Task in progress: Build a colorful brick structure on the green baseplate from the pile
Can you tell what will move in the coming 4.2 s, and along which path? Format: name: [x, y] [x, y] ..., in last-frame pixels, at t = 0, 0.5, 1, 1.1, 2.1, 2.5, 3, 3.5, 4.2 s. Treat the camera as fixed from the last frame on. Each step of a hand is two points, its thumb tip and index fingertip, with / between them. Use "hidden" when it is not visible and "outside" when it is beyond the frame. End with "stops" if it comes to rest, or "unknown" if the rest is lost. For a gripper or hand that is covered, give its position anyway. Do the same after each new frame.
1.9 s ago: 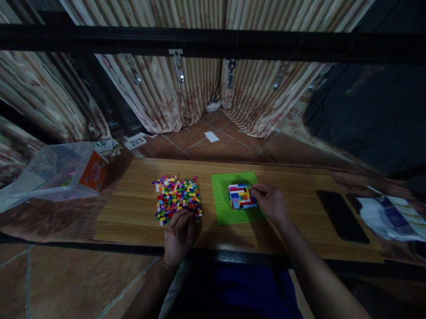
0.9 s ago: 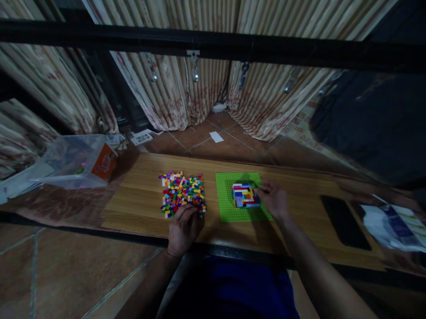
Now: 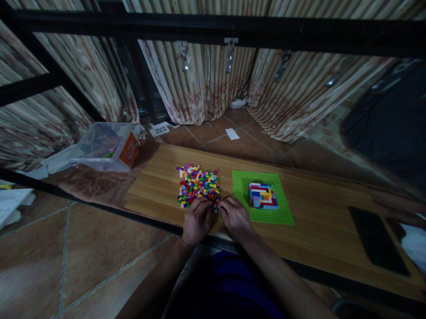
right hand: [220, 207]/[216, 210] [222, 209]/[219, 215] [275, 198]/[272, 196] [278, 195]/[277, 195] [273, 191]/[275, 189] [273, 190]/[274, 188] [272, 192]/[273, 181] [255, 205]/[254, 181] [219, 204]/[217, 203]

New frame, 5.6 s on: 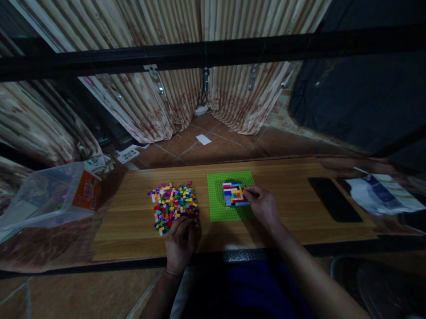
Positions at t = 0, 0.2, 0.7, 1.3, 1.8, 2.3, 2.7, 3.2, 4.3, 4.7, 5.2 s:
small white brick: hidden hidden hidden hidden hidden hidden hidden hidden [231, 211] [249, 197] [246, 192]
right hand: [246, 191]/[244, 191] [245, 191]/[242, 191] [246, 190]/[244, 189] [243, 190]/[245, 186] [242, 188]/[243, 186] [242, 189]/[243, 186] [229, 204]/[227, 202] [199, 229]/[201, 228] [233, 213]/[231, 212] [249, 199]/[249, 198] [247, 193]/[246, 192]

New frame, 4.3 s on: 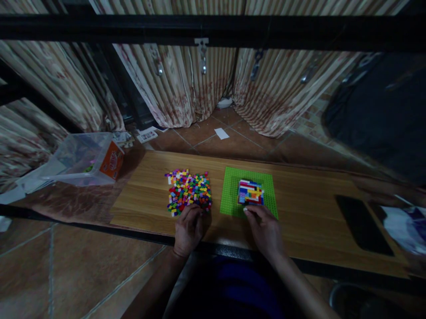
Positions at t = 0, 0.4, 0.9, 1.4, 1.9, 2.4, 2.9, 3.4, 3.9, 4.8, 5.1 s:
small white brick: [246, 209] [266, 199] [263, 193] [263, 192] [263, 190] [262, 189] hidden hidden hidden hidden hidden
right hand: [247, 211]/[244, 210] [267, 201]/[265, 200] [265, 194]/[263, 193] [263, 194]/[263, 192] [265, 193]/[265, 189] [264, 192]/[266, 188] [264, 190]/[266, 188] [244, 202]/[258, 184] [243, 207]/[260, 185] [224, 202]/[220, 195] [209, 191]/[206, 190]

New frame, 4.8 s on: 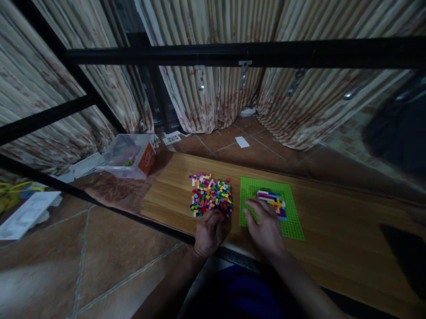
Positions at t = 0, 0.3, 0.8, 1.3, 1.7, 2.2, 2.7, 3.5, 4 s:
small peach brick: hidden hidden hidden hidden [247, 203] [290, 209] [282, 204] [284, 203] [283, 201]
right hand: [247, 210]/[244, 202] [231, 196]/[228, 195] [230, 195]/[227, 198] [228, 197]/[225, 198] [248, 203]/[243, 200] [290, 211]/[286, 207] [284, 207]/[284, 202] [284, 204]/[284, 202] [282, 204]/[285, 200]

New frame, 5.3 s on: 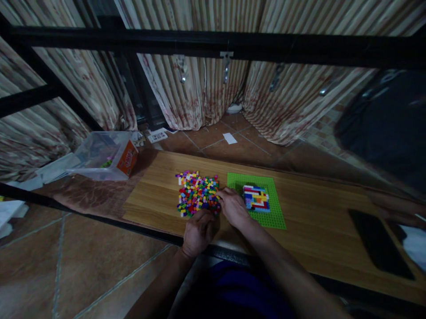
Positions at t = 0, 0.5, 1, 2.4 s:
small yellow brick: hidden [220, 196] [270, 202] [267, 195]
right hand: [222, 200]/[214, 197] [221, 200]/[216, 198] [271, 205]/[268, 202] [268, 195]/[267, 195]

